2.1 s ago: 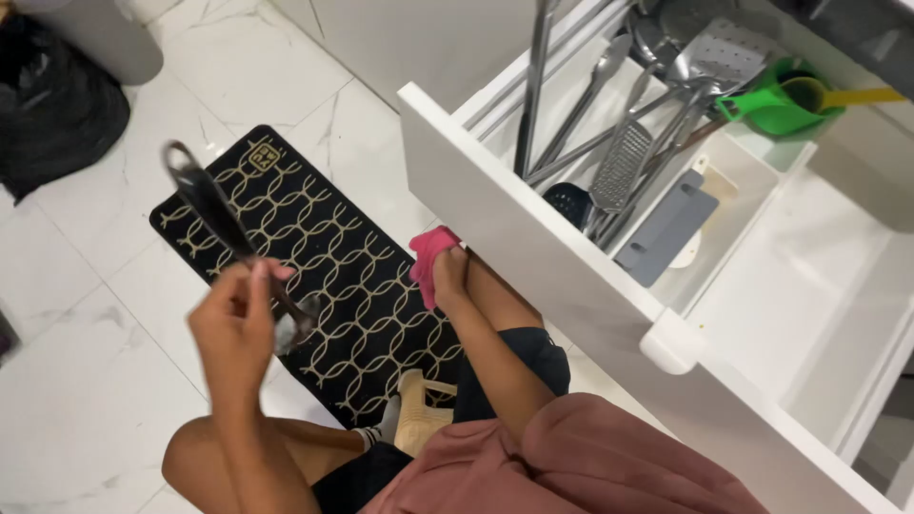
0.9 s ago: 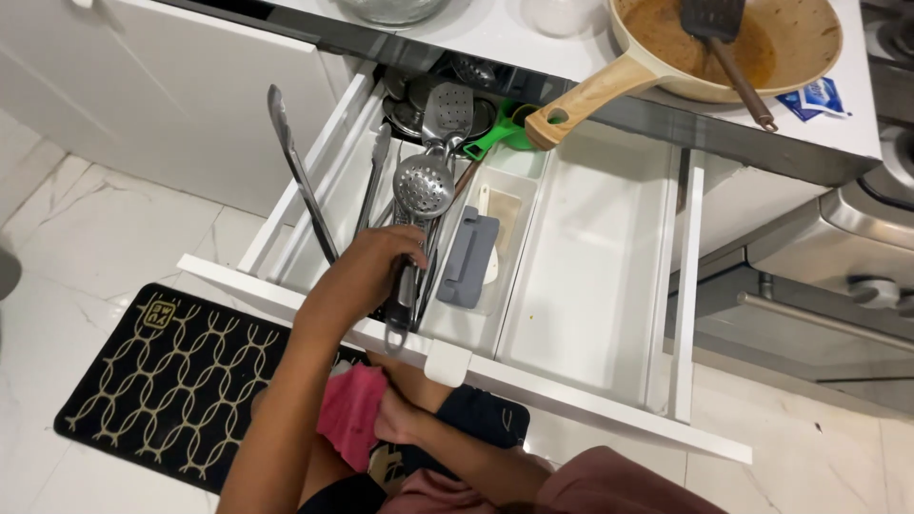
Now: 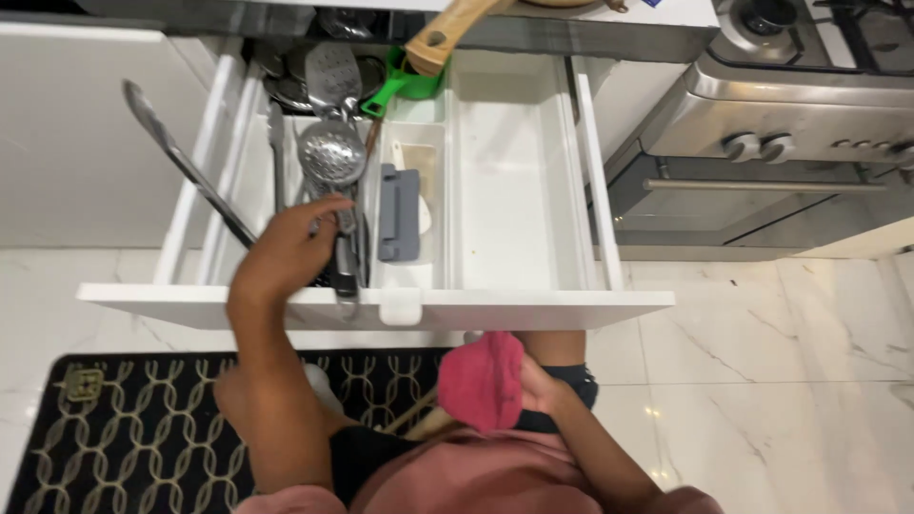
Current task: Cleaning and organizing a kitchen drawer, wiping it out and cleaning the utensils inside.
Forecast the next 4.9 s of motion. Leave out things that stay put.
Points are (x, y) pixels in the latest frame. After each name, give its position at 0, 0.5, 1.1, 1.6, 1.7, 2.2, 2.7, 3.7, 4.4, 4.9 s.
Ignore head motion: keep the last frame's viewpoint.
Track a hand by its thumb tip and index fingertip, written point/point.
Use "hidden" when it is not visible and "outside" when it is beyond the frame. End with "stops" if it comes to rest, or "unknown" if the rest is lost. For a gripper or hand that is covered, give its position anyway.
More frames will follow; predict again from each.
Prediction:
steel skimmer with black handle: (340, 214) (345, 215) (375, 230) stops
pink cloth: (481, 381) (647, 396) (564, 171) (561, 173) (556, 172) (541, 159) (512, 126) (508, 182) (508, 215) (515, 207)
left hand: (333, 221)/(349, 204) (340, 215)/(343, 197) (365, 208)/(360, 187) (362, 216)/(356, 197) (359, 218)/(353, 199) (363, 216)/(357, 201) (371, 224)/(363, 214) (368, 234)/(358, 215) (376, 229)/(367, 210) (376, 225)/(369, 208)
right hand: (498, 339)/(469, 350) (726, 385)/(702, 361) (534, 193)/(531, 155) (495, 150)/(506, 112) (507, 186)/(515, 143) (501, 153)/(493, 127) (477, 137)/(474, 132) (483, 193)/(476, 164) (499, 245)/(477, 206) (494, 271)/(480, 261)

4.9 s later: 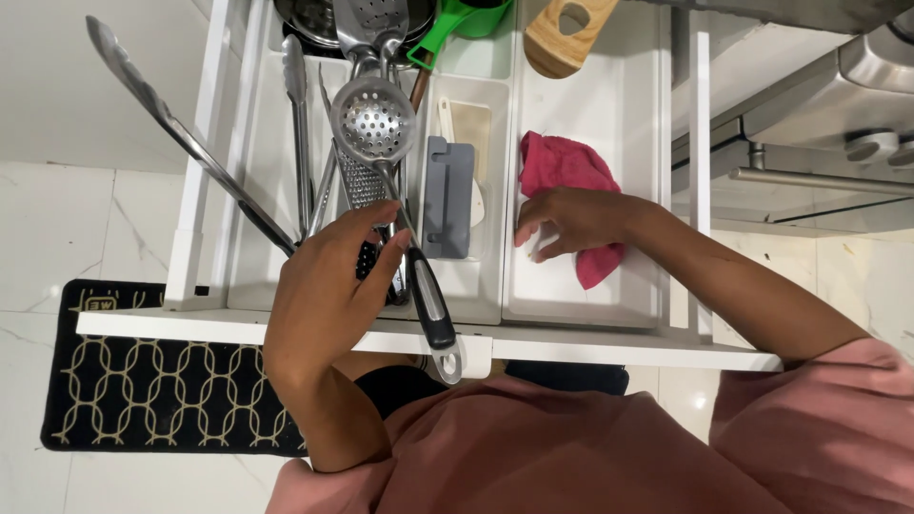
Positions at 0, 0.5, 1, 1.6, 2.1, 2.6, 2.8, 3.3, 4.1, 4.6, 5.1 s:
pink cloth: (573, 186) (573, 186) (573, 186) (573, 186) (573, 186) (573, 186) (573, 186) (598, 116) (534, 63) (533, 91) (527, 93)
left hand: (404, 236)/(393, 204) (404, 236)/(393, 204) (398, 239)/(386, 204) (396, 240)/(380, 197) (402, 243)/(387, 205) (403, 243)/(384, 199) (400, 241)/(384, 198) (386, 234)/(369, 196) (388, 224)/(367, 194) (389, 223)/(368, 193) (403, 237)/(382, 211)
right hand: (535, 264)/(520, 249) (538, 255)/(539, 253) (538, 261)/(538, 259) (526, 253)/(532, 250) (690, 213)/(676, 193) (812, 173)/(844, 141) (581, 230)/(568, 178) (588, 166)/(584, 113) (544, 67)/(547, 42) (545, 105)/(526, 79) (541, 110)/(533, 76)

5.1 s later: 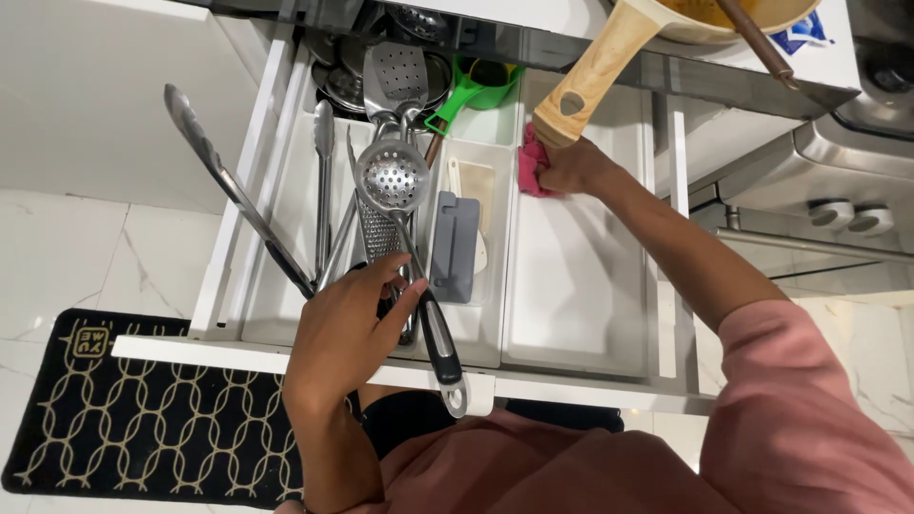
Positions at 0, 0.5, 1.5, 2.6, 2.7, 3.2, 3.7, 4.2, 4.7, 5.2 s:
steel skimmer with black handle: (416, 271) (416, 271) (416, 271) (416, 271) (416, 271) (416, 271) (416, 271) (416, 271) (416, 271) (462, 236)
pink cloth: (533, 161) (532, 205) (542, 167) (535, 158) (534, 138) (543, 318) (596, 203) (586, 338) (265, 372) (196, 284)
left hand: (422, 284)/(403, 259) (422, 292)/(402, 264) (428, 293)/(408, 265) (420, 287)/(400, 267) (419, 284)/(401, 265) (418, 275)/(400, 261) (414, 291)/(391, 270) (424, 287)/(404, 261) (361, 277)/(303, 225) (237, 222)/(197, 205)
right hand: (545, 177)/(539, 148) (536, 228)/(534, 201) (553, 169)/(549, 148) (543, 166)/(535, 125) (540, 131)/(532, 115) (563, 349)/(530, 323) (604, 228)/(600, 194) (606, 317)/(580, 300) (452, 261)/(409, 228) (477, 263)/(457, 239)

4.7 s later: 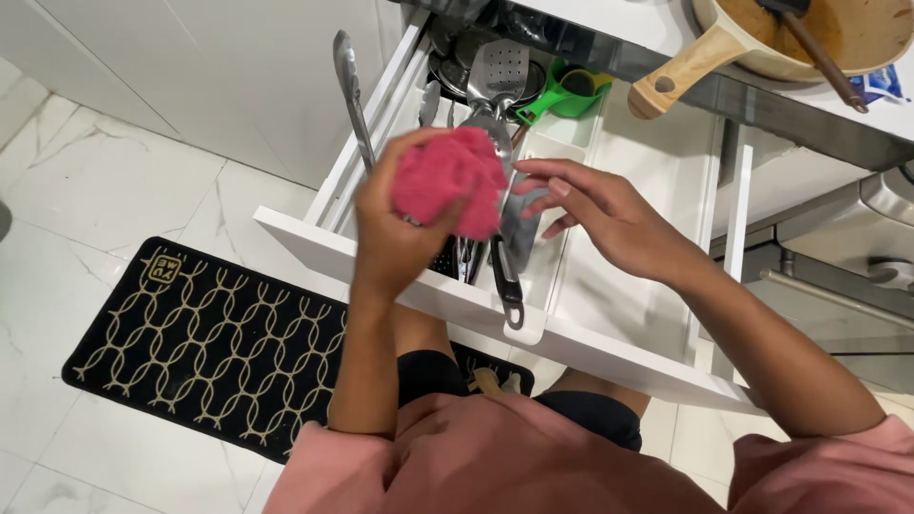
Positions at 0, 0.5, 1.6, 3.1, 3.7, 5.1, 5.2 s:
steel skimmer with black handle: (497, 221) (537, 204) (614, 216) stops
pink cloth: (448, 181) (367, 152) (388, 167) (388, 171) (386, 166) (393, 173) (393, 174)
slim all-steel tongs: hidden (463, 220) (463, 220) (463, 220) (465, 186) (630, 236) (630, 236)
perforated steel spatula: (498, 107) (498, 107) (498, 107) (498, 107) (498, 107) (485, 146) (483, 145)
left hand: (473, 189)/(442, 135) (380, 133)/(352, 116) (406, 150)/(373, 134) (405, 156)/(378, 137) (400, 154)/(367, 133) (406, 162)/(374, 142) (408, 163)/(373, 141)
right hand: (549, 191)/(511, 168) (547, 228)/(529, 210) (540, 207)/(556, 206) (518, 188)/(541, 195) (493, 164)/(511, 188) (468, 212)/(498, 218) (470, 208)/(495, 213)

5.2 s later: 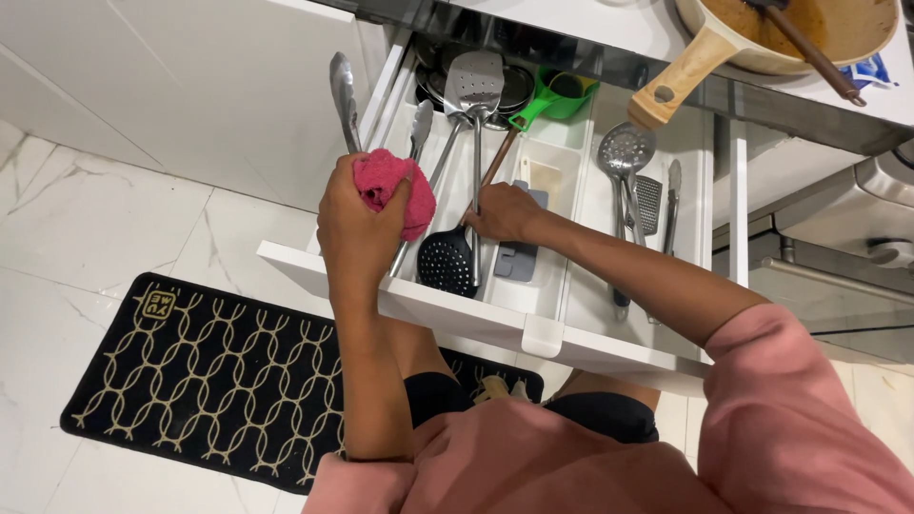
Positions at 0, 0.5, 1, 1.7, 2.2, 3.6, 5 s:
pink cloth: (394, 191) (394, 190) (399, 189) (320, 173) (325, 173) (336, 176) (340, 179)
perforated steel spatula: (477, 154) (604, 160) (662, 208) (656, 202) stops
solid steel spatula: (444, 157) (444, 157) (444, 157) (436, 163) (444, 167) (655, 217) (655, 217)
black skimmer with wooden handle: (476, 201) (476, 201) (476, 201) (476, 201) (476, 201) (468, 204) (661, 188)
left hand: (409, 179)/(372, 160) (412, 180)/(376, 158) (416, 180)/(385, 158) (326, 161)/(283, 152) (332, 161)/(287, 148) (342, 161)/(301, 150) (344, 157)/(310, 149)
right hand: (467, 217)/(493, 220) (599, 208)/(621, 223) (652, 237)/(672, 259) (430, 200)/(418, 173) (434, 176)/(451, 178) (478, 205)/(455, 186) (660, 148)/(642, 166)

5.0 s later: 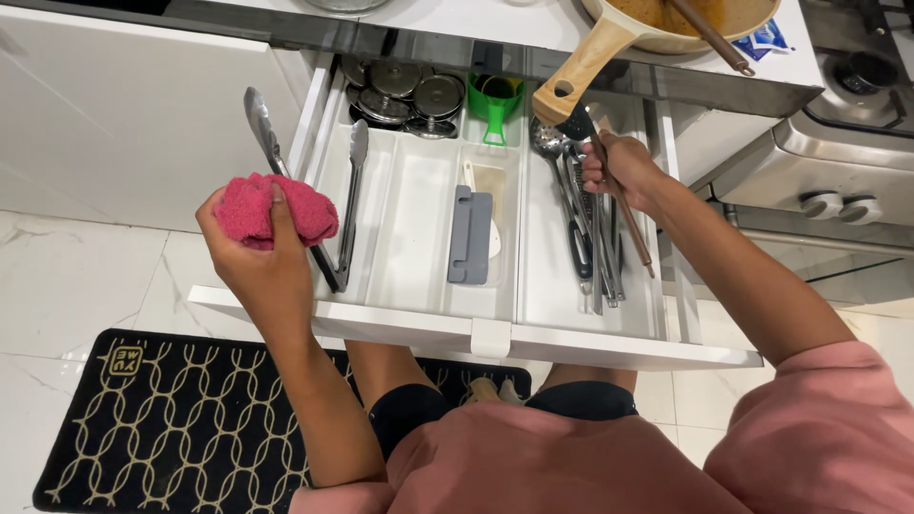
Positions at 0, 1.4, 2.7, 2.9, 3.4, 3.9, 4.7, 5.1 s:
pink cloth: (276, 211) (265, 210) (281, 215) (282, 215) (285, 221) stops
black skimmer with wooden handle: (607, 171) (588, 185) stops
large steel tongs with black grips: (321, 200) (326, 199) (565, 199) (590, 199) (621, 194) (638, 205) (594, 225) (585, 234)
left hand: (275, 190)/(240, 186) (265, 193)/(230, 187) (284, 194)/(248, 191) (285, 195)/(248, 188) (288, 199)/(250, 195) (289, 202)/(249, 198) stops
right hand: (600, 132)/(587, 152) (329, 226)/(366, 175) (540, 230)/(589, 232) (574, 203)/(588, 216) (614, 191)/(627, 235) (634, 177)/(651, 204) (629, 196)/(633, 218) (628, 204)/(639, 233)

